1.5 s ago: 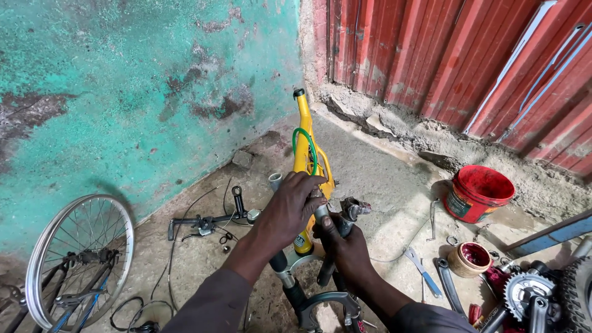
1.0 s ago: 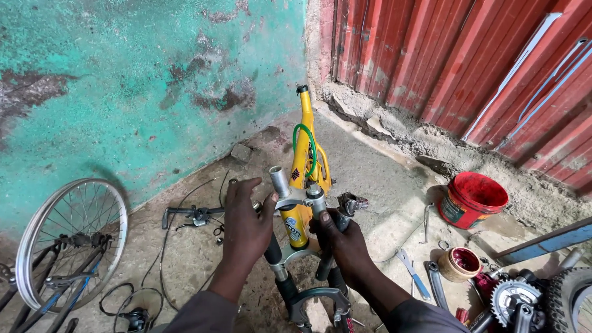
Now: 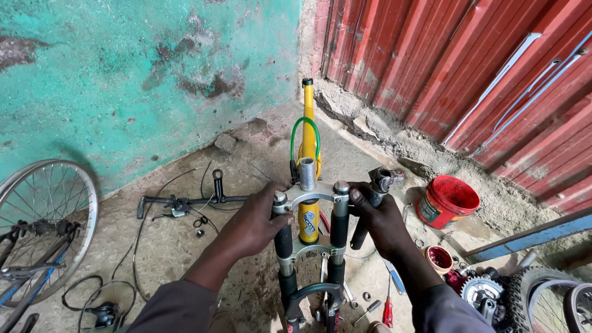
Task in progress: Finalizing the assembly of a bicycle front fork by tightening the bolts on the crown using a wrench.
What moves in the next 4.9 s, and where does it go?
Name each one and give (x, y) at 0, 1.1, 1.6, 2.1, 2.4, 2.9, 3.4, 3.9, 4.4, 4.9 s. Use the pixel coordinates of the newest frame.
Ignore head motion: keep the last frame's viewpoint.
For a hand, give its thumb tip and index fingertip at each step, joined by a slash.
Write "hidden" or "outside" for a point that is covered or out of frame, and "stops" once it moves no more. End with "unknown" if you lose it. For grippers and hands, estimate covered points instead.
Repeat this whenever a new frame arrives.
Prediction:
yellow bicycle frame with suspension fork: (309, 222) (289, 219) (310, 220) (316, 217) (315, 218) (314, 219) (306, 219) (301, 217) (319, 223) (317, 221)
dark metal seatpost with clamp: (370, 205) (339, 214) (394, 179) (371, 178) (355, 180) (339, 188) (314, 193) (307, 195) (377, 173) (442, 204)
left hand: (287, 217)/(283, 189) (263, 213)/(255, 201) (290, 209)/(285, 194) (299, 210)/(291, 190) (300, 211)/(290, 189) (301, 212)/(291, 192) (293, 220)/(291, 202) (295, 221)/(290, 202) (298, 205)/(293, 193) (293, 198)/(286, 196)
right hand: (347, 188)/(344, 186) (317, 194)/(319, 200) (390, 162)/(391, 167) (346, 217)/(350, 197) (345, 205)/(343, 199) (325, 233)/(320, 206) (318, 249)/(308, 226) (312, 239)/(308, 230) (375, 209)/(380, 176) (460, 177)/(453, 173)

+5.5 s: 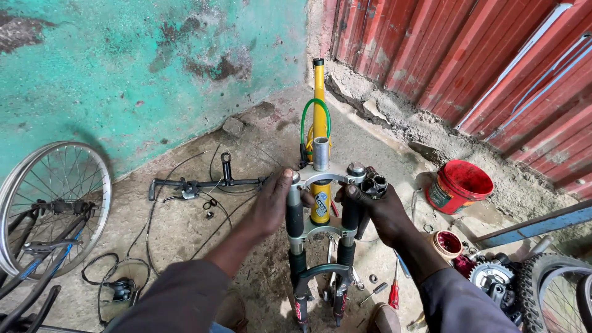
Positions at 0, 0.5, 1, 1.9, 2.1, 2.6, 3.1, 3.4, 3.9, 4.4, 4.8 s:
yellow bicycle frame with suspension fork: (320, 202) (319, 189) (326, 142) (328, 121) (330, 124) (331, 125) (332, 125) (331, 127) (333, 129) stops
dark metal seatpost with clamp: (367, 205) (368, 187) (373, 143) (369, 184) (370, 188) (372, 185) (370, 184) (368, 186) (370, 189) stops
left hand: (286, 172)/(302, 182) (281, 142)/(302, 159) (306, 150)/(308, 169) (307, 125)/(308, 149) (308, 128)/(310, 150) (313, 129)/(312, 150) (314, 130)/(316, 154) stops
right hand: (348, 183)/(349, 190) (342, 171)/(346, 182) (355, 119)/(355, 129) (351, 160)/(354, 168) (351, 162)/(354, 170) (356, 161)/(358, 166) (356, 156)/(357, 169) (353, 159)/(357, 174) stops

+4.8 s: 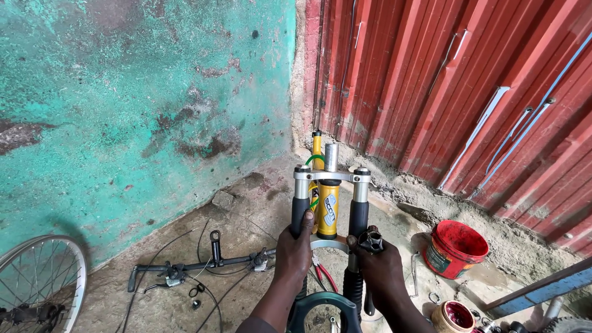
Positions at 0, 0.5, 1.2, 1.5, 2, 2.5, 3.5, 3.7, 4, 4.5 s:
yellow bicycle frame with suspension fork: (327, 211) (328, 212) (332, 213) (336, 235) (333, 261) (318, 272) (321, 273) (321, 260) (313, 242) (314, 251)
dark metal seatpost with clamp: (371, 270) (371, 271) (368, 267) (372, 262) (366, 262) (358, 274) outside outside hidden hidden
left hand: (309, 214)/(316, 235) (314, 217)/(315, 242) (335, 233)/(318, 246) (355, 267)/(329, 270) (355, 304)/(324, 298) (321, 258)/(311, 231) (312, 239)/(327, 244) (309, 234)/(324, 239) (301, 232)/(316, 239) (305, 234)/(319, 237)
right hand: (351, 240)/(355, 254) (353, 240)/(354, 250) (351, 238)/(352, 246) (360, 235)/(360, 243) (355, 244)/(355, 249) (337, 265)/(332, 249) (356, 326)/outside outside unknown

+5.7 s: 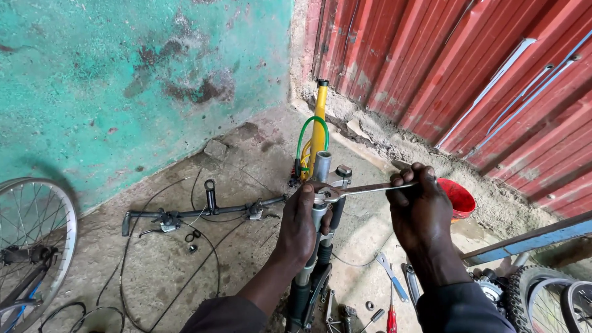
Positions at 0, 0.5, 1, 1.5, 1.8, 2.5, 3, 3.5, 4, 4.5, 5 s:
yellow bicycle frame with suspension fork: (322, 217) (323, 221) (322, 222) (324, 219) (322, 219) (322, 222) (331, 210) (339, 216) (335, 209) (325, 223) (322, 220)
silver combination wrench: (372, 189) (369, 189) (391, 196) (388, 187) (373, 180) (401, 182) (279, 237) (286, 217) (308, 245) (382, 258) (382, 196)
left hand: (305, 186)/(335, 192) (304, 188)/(338, 193) (311, 183)/(338, 199) (310, 183)/(336, 201) (306, 183)/(333, 201) (308, 185)/(339, 196) (338, 203)/(348, 213) (321, 207)/(313, 218) (311, 208)/(294, 217) (326, 189)/(340, 198) (312, 184)/(342, 185)
right hand: (432, 167)/(418, 164) (423, 177)/(410, 180) (430, 184)/(403, 193) (424, 169)/(404, 181) (403, 156)/(391, 167) (424, 173)/(388, 159) (257, 254)/(234, 220) (243, 239)/(257, 215) (279, 292)/(288, 250) (385, 276)/(366, 270) (410, 170)/(401, 198)

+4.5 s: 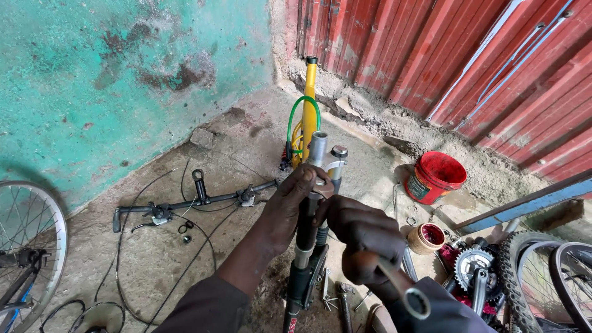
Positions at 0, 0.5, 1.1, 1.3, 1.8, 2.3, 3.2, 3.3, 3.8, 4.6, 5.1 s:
yellow bicycle frame with suspension fork: (311, 208) (308, 205) (307, 206) (314, 207) (322, 160) (324, 199) (313, 208) (313, 206) (307, 208) (312, 206) (312, 204)
silver combination wrench: (365, 240) (369, 176) (412, 132) (390, 160) (286, 231) (263, 216) (392, 192) (380, 180) (400, 147) (380, 179) (362, 149)
left hand: (309, 173)/(325, 181) (295, 169)/(327, 167) (294, 172)/(325, 173) (304, 173)/(329, 182) (334, 210)/(339, 190) (321, 200)/(331, 191) (308, 173)/(335, 182) (303, 172)/(333, 179) (295, 172)/(323, 180) (305, 177)/(330, 169) (297, 173)/(326, 161)
right hand: (367, 260)/(352, 253) (396, 147)/(389, 176) (436, 124)/(403, 119) (387, 149)/(356, 151) (283, 222)/(277, 204) (259, 227)/(238, 201) (410, 170)/(393, 196) (393, 154)/(387, 176) (426, 126)/(399, 132) (396, 156)/(382, 162) (373, 125)/(357, 134)

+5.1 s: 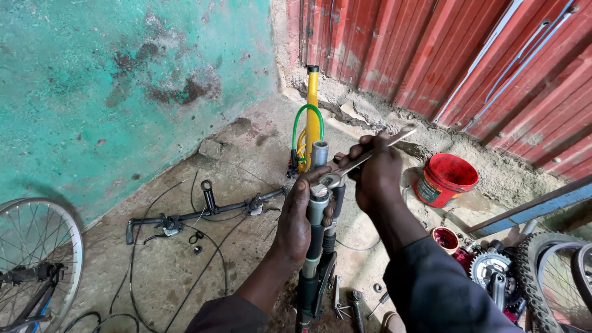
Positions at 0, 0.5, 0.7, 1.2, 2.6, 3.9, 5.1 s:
yellow bicycle frame with suspension fork: (318, 211) (322, 213) (323, 212) (325, 214) (313, 217) (329, 186) (322, 222)
silver combination wrench: (368, 155) (388, 142) (382, 141) (380, 148) (373, 167) (315, 263) (377, 242)
left hand: (302, 180)/(332, 168) (310, 183)/(334, 178) (313, 181)/(338, 186) (321, 182)/(342, 190) (309, 185)/(324, 184) (340, 218)/(341, 192) (337, 211)/(335, 189)
right hand: (379, 131)/(363, 140) (393, 125)/(374, 114) (385, 124)/(365, 112) (395, 134)/(380, 120) (369, 150)/(355, 154) (280, 268)/(304, 259) (354, 231)/(346, 245)

